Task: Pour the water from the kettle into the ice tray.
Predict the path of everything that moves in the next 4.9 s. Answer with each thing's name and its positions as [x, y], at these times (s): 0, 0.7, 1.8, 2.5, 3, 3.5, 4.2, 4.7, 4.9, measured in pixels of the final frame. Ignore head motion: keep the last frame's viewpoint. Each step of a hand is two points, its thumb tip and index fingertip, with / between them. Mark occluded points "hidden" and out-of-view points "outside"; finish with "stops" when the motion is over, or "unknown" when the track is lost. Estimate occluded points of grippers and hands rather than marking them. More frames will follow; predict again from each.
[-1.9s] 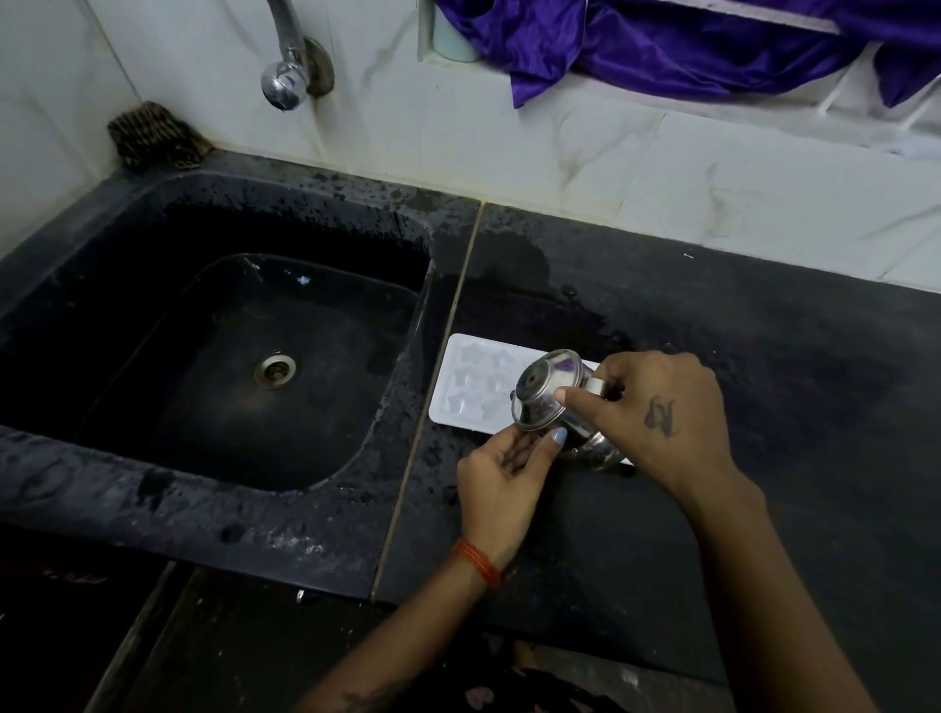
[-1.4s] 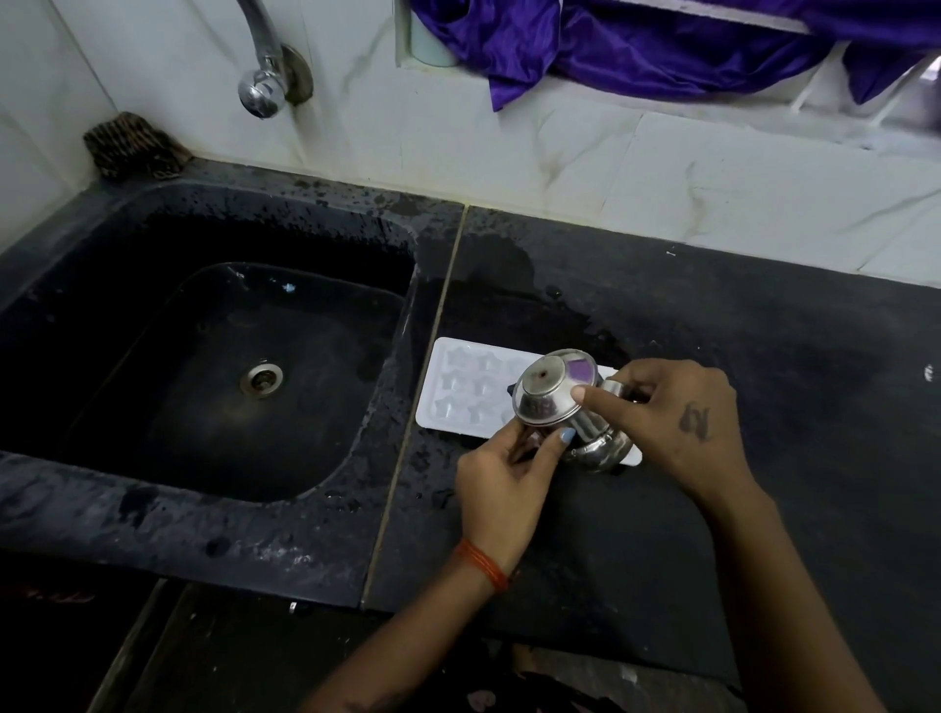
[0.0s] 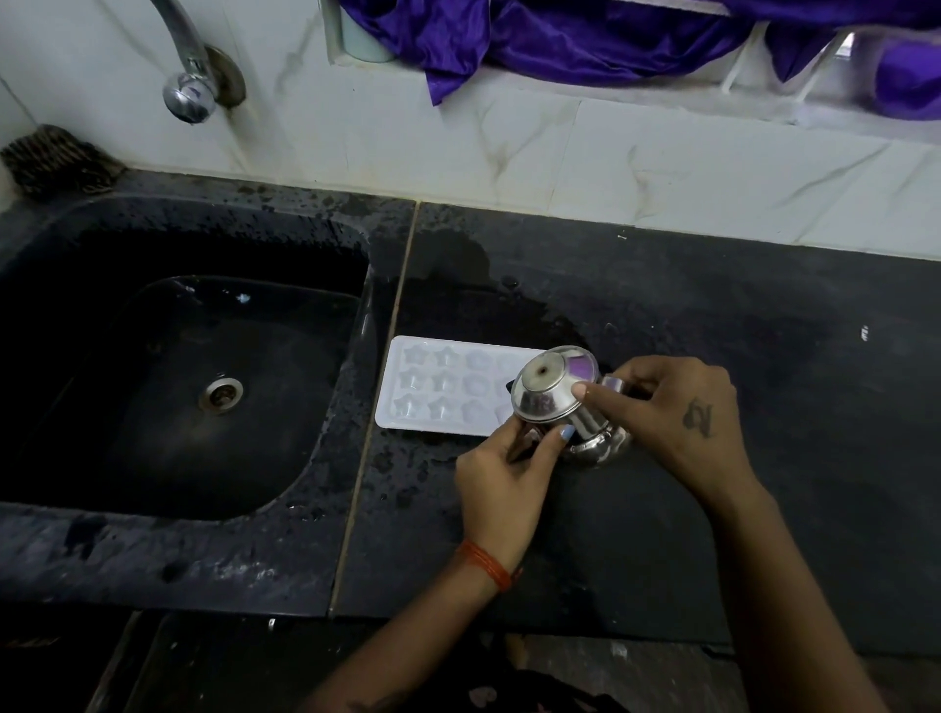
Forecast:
small steel kettle: [569, 403] [591, 415] [623, 427] [625, 419] [637, 420] [659, 428] [663, 423] [668, 420] [661, 410]
left hand: [567, 428]/[556, 406] [592, 449]/[586, 430] [625, 452]/[613, 434] [619, 454]/[620, 439] [632, 446]/[624, 421] [644, 459]/[645, 441] [651, 456]/[651, 441] [657, 445]/[648, 417] [651, 434]/[633, 403]
right hand: [576, 378]/[598, 402] [588, 395]/[620, 418] [626, 404]/[652, 430] [621, 398]/[649, 417] [647, 402]/[670, 426] [659, 408]/[688, 433] [661, 404]/[690, 424] [677, 396]/[701, 423] [673, 387]/[691, 411]

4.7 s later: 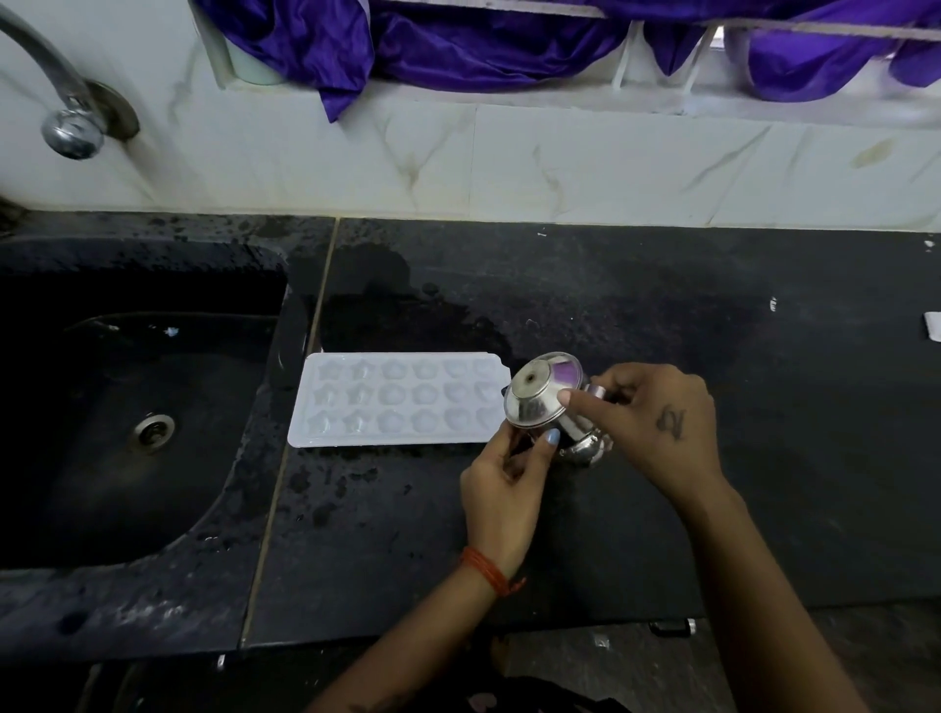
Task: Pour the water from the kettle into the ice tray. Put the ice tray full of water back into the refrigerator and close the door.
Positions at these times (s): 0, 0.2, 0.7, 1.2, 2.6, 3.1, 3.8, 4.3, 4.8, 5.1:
small steel kettle: [557, 407] [549, 399] [472, 365] [372, 302] [361, 236] stops
white ice tray: [401, 398] [401, 398] [401, 398] [401, 398] [401, 398] [401, 398] [405, 399] [355, 392] [181, 505] outside
left hand: [553, 433]/[546, 406] [547, 423]/[530, 395] [480, 389]/[428, 339] [376, 327]/[335, 275] [369, 262]/[329, 222] [321, 306]/[286, 263] [303, 427]/[313, 410] [247, 447]/[252, 424] [46, 662]/[39, 621] outside
right hand: [559, 383]/[585, 407] [555, 374]/[575, 396] [487, 334]/[507, 347] [401, 275]/[408, 289] [386, 223]/[388, 223] [424, 275]/[447, 245] [487, 414]/[494, 404] [459, 398]/[456, 368] [316, 441]/[296, 408] [170, 561]/[133, 530]

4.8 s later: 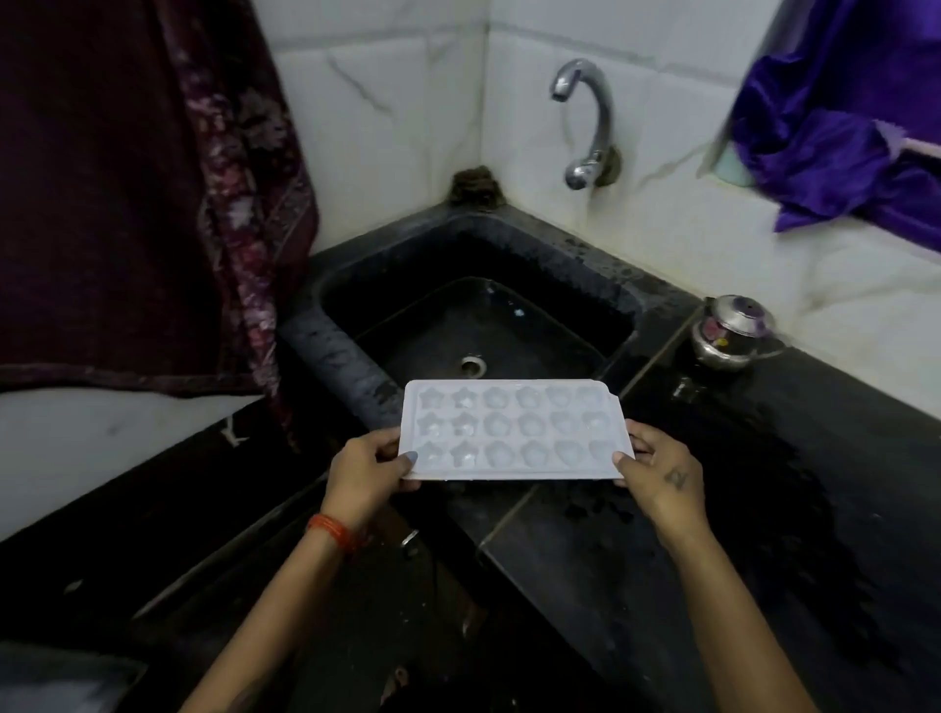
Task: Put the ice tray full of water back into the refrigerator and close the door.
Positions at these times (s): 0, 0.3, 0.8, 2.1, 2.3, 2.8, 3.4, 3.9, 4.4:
white ice tray: [513, 429] [390, 455] [63, 630] hidden hidden hidden hidden hidden hidden
left hand: [409, 455]/[416, 431] [275, 518]/[275, 486] outside unknown
right hand: [616, 458]/[615, 424] [493, 457]/[487, 422] [212, 561]/[199, 517] unknown

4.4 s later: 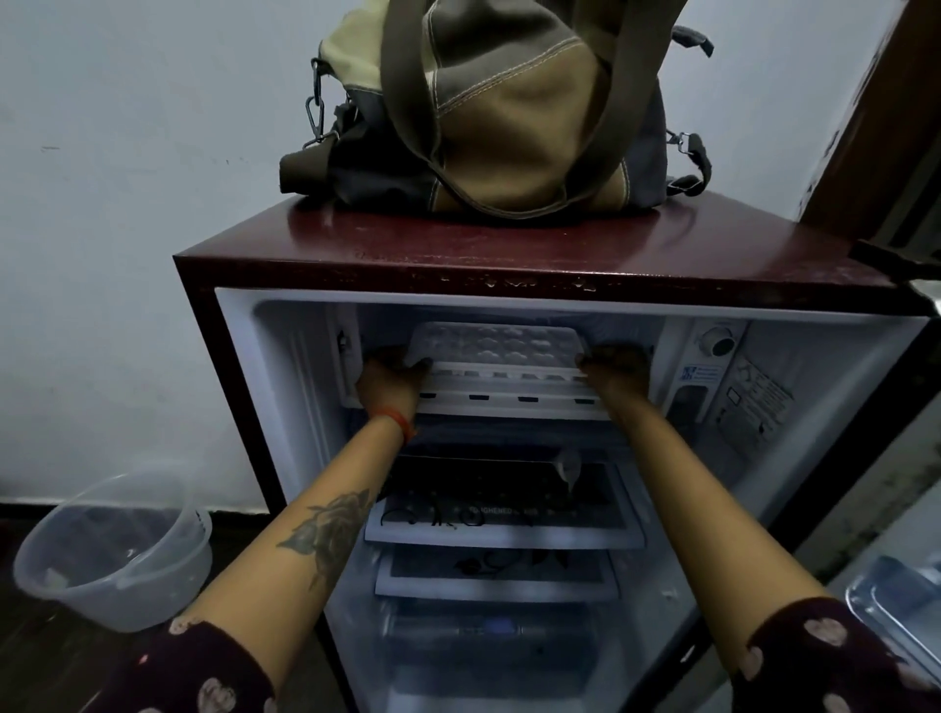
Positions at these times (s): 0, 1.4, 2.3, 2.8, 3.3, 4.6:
maroon refrigerator door: [890, 617] [890, 617] [890, 617] [890, 617] outside outside
left hand: [427, 357]/[403, 347] outside unknown
right hand: [577, 358]/[579, 367] outside unknown

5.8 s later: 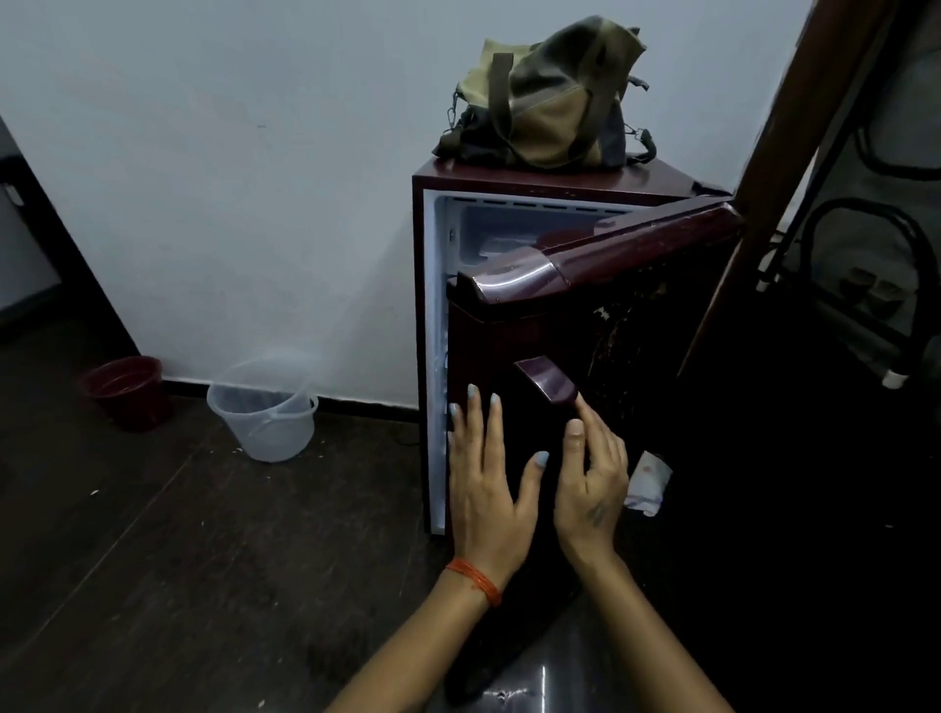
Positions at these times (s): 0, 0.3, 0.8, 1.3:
maroon refrigerator door: [573, 412] [561, 391] [563, 364] [562, 354]
left hand: [540, 451]/[492, 392] [506, 397]/[465, 348] [469, 336]/[423, 299] [446, 302]/[411, 269]
right hand: [577, 423]/[577, 390] [539, 371]/[544, 341] [495, 337]/[503, 307] [471, 308]/[484, 281]

